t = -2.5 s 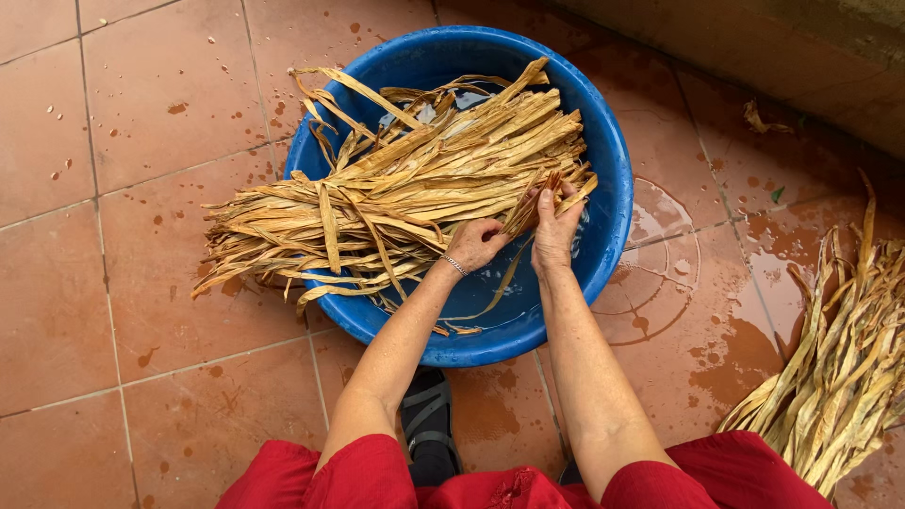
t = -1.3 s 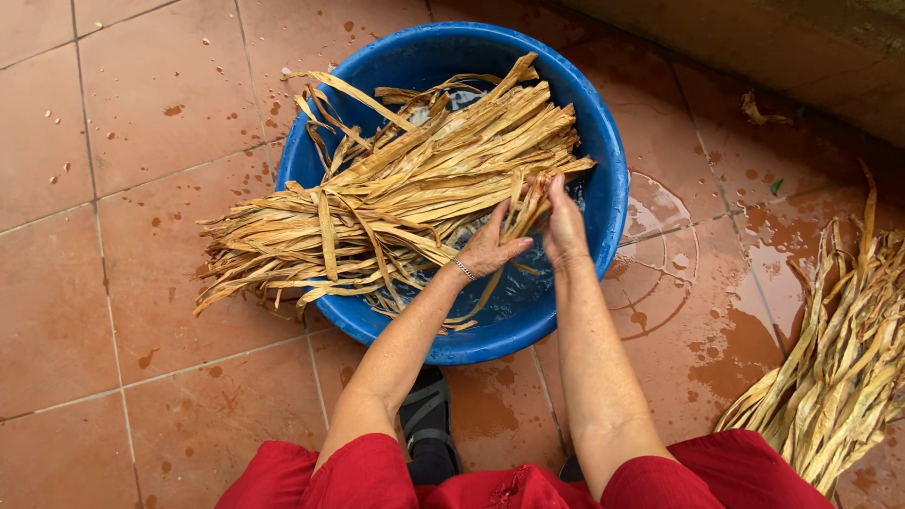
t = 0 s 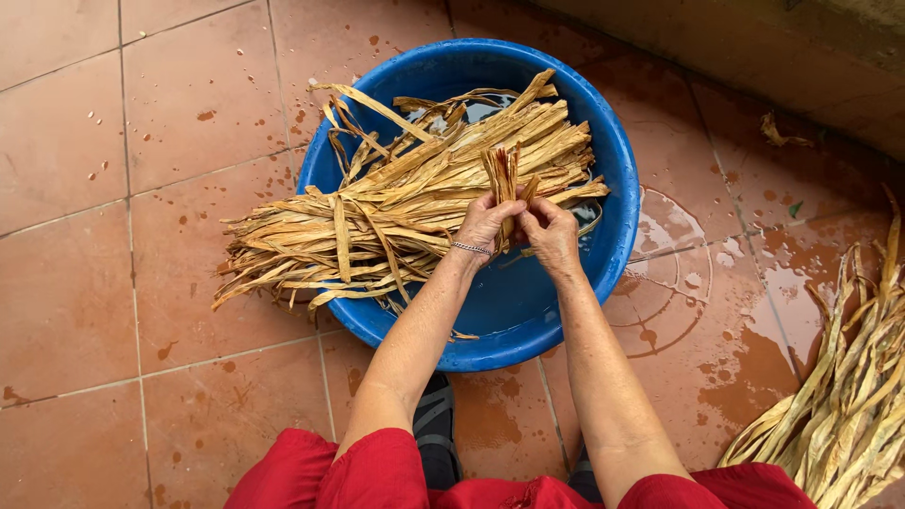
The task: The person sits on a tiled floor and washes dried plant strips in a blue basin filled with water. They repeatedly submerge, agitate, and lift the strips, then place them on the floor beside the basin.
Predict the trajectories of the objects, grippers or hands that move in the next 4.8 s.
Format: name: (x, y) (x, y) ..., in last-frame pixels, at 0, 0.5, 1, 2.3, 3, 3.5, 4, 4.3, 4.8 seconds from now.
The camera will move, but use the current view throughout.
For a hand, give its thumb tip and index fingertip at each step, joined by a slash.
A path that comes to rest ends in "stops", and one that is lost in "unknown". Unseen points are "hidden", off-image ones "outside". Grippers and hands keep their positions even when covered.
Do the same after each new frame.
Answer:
bunch of dried plant strips: (505, 191) (527, 186) (542, 205) hidden (493, 168) (481, 221) (453, 143) (443, 143) (537, 99)
left hand: (521, 202)/(523, 192) (532, 208)/(536, 199) (495, 228)/(498, 217) (404, 191)/(400, 167) (410, 234)/(430, 209) (412, 244)/(428, 212) (485, 219)/(451, 131) (472, 160)/(457, 139) (419, 188)/(422, 166)
right hand: (522, 208)/(521, 201) (536, 187)/(535, 191) (623, 164)/(596, 177) unknown

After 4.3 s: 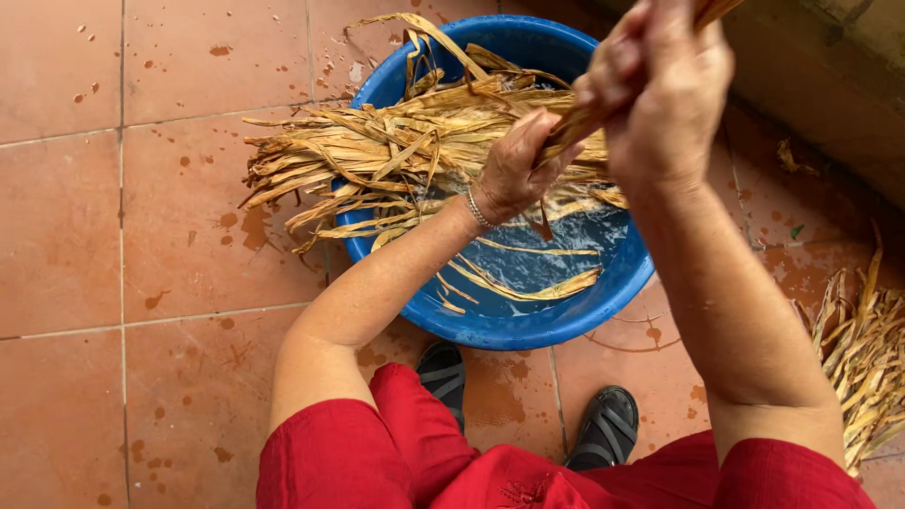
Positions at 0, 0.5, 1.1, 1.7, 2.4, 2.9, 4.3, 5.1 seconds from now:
bunch of dried plant strips: (573, 127) (638, 102) (537, 188) (540, 238) (531, 287) (526, 319) (573, 248) hidden
left hand: (575, 150)/(565, 126) (478, 170)/(488, 149) (295, 150)/(301, 135) (426, 246)/(432, 229) (563, 241)/(565, 243) (542, 273)/(542, 270) (516, 244)/(509, 242) (460, 199)/(449, 181)
right hand: outside/(646, 44) outside (788, 192)/(762, 191) (700, 201)/(689, 206) (646, 212)/(630, 228) (613, 242)/(603, 247) (691, 206)/(677, 218) unknown

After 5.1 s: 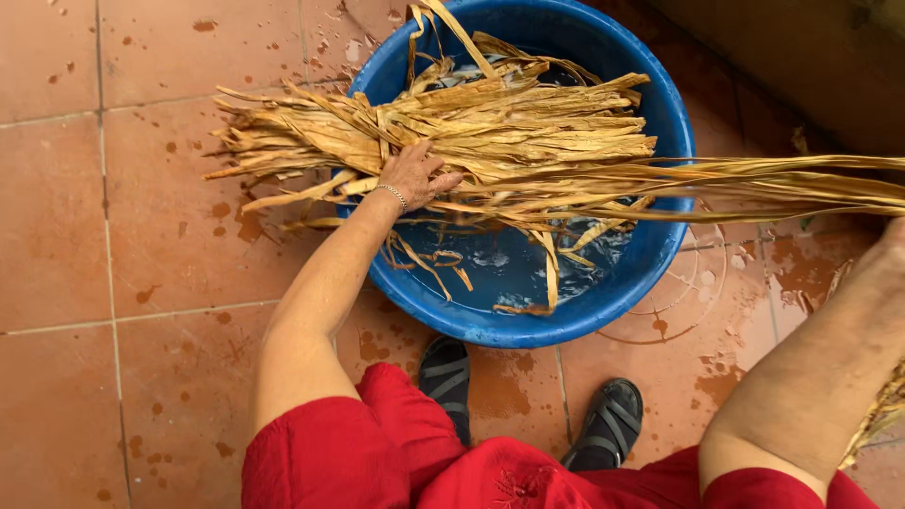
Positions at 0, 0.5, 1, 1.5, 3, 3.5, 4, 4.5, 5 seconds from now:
bunch of dried plant strips: hidden hidden hidden (536, 181) (648, 111) (544, 191) (480, 263) (477, 262) (474, 258)
left hand: (454, 176)/(443, 157) (506, 217)/(538, 182) (449, 234)/(461, 226) (439, 229)/(466, 185) (519, 174)/(518, 156) (400, 151)/(402, 128) (499, 285)/(521, 238) (483, 272)/(498, 248) (572, 227)/(557, 212)

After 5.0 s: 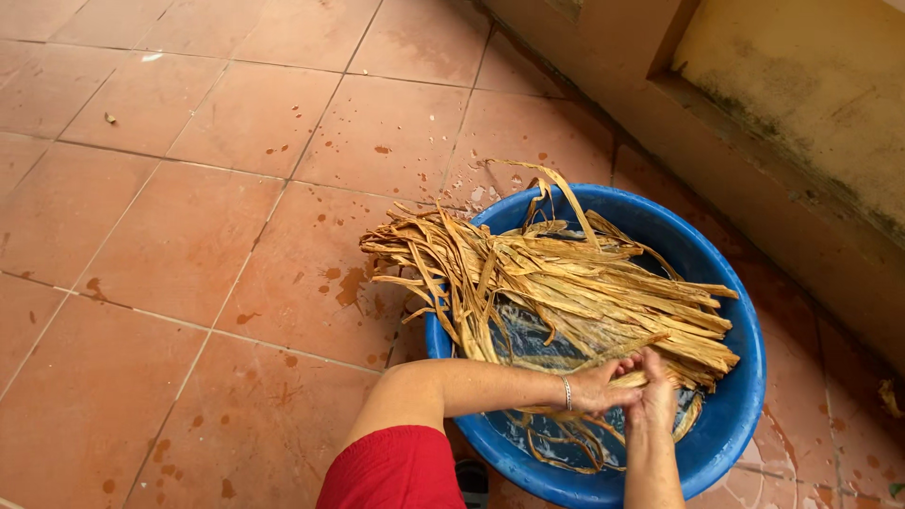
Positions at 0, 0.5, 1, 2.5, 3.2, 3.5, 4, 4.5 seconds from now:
bunch of dried plant strips: (530, 396) (495, 402) (495, 387) (846, 389) outside outside outside hidden
left hand: (634, 393)/(621, 376) (586, 443)/(582, 440) (607, 403)/(598, 400) (540, 333)/(537, 327) (508, 353)/(505, 346) (508, 355)/(503, 349) (551, 370)/(550, 358) (554, 384)/(551, 378)
right hand: (657, 354)/(648, 354) (627, 377)/(618, 389) (622, 381)/(618, 385) outside outside outside outside (624, 428)/(635, 432)

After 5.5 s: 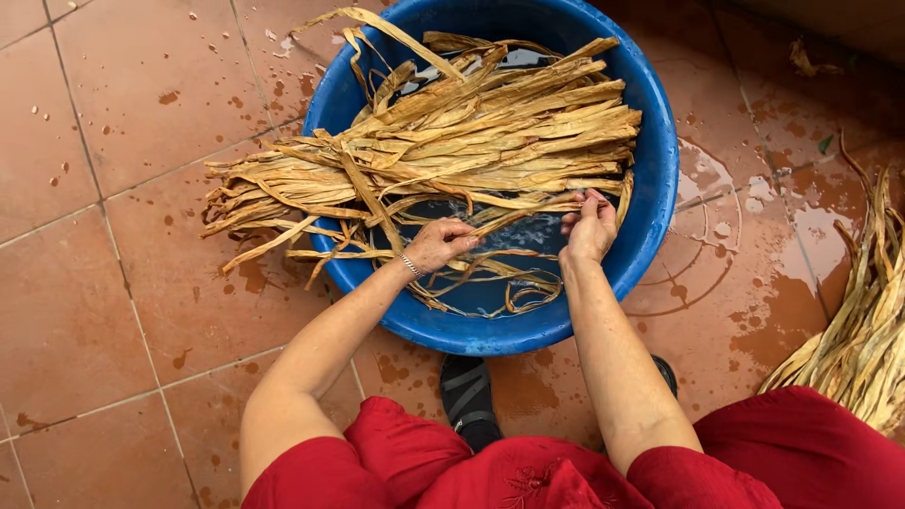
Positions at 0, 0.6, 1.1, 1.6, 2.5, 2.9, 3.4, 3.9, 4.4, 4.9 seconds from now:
small bunch of dried plant strips: (502, 219) (515, 221) (515, 235) (517, 261) (536, 181) (586, 180) (629, 154) (572, 84) (477, 259) (497, 253)
left hand: (476, 241)/(477, 235) (497, 230)/(499, 225) (502, 234)/(490, 225) (514, 205)/(517, 205) (551, 199)/(535, 180) (579, 200)/(561, 213) (543, 204)/(530, 202) (453, 96)/(447, 96) (480, 206)/(489, 158) (494, 244)/(491, 221)
right hand: (590, 194)/(585, 190) (564, 195)/(555, 191) (567, 206)/(559, 207) (540, 198)/(532, 202) (586, 144)/(571, 144) (677, 96)/(666, 98) (866, 22)/(859, 28) outside/(762, 1) (547, 177)/(542, 179) (603, 195)/(603, 186)

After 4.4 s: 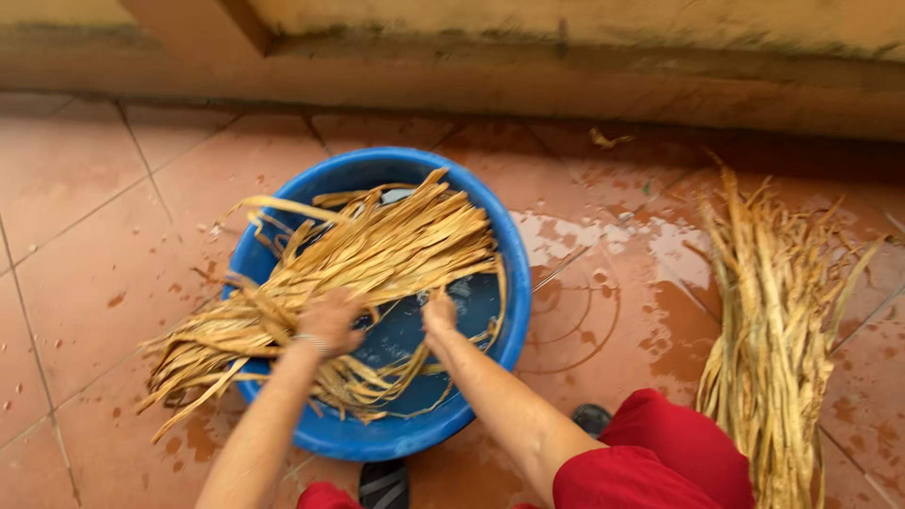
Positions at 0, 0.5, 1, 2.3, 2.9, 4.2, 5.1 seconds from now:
small bunch of dried plant strips: (375, 382) (399, 371) (394, 404) (376, 386) (377, 388) (371, 403) (376, 386)
left hand: (359, 335)/(360, 294) (385, 365)/(385, 343) (400, 300)/(401, 295) (376, 338)/(376, 329) (396, 321)/(396, 316) (347, 317)/(349, 313) (335, 372)/(325, 344)
right hand: (431, 294)/(427, 296) (480, 298)/(478, 291) (473, 326)/(460, 334) (428, 307)/(428, 305) (421, 313)/(425, 308) (415, 307)/(421, 321) (469, 308)/(459, 315)

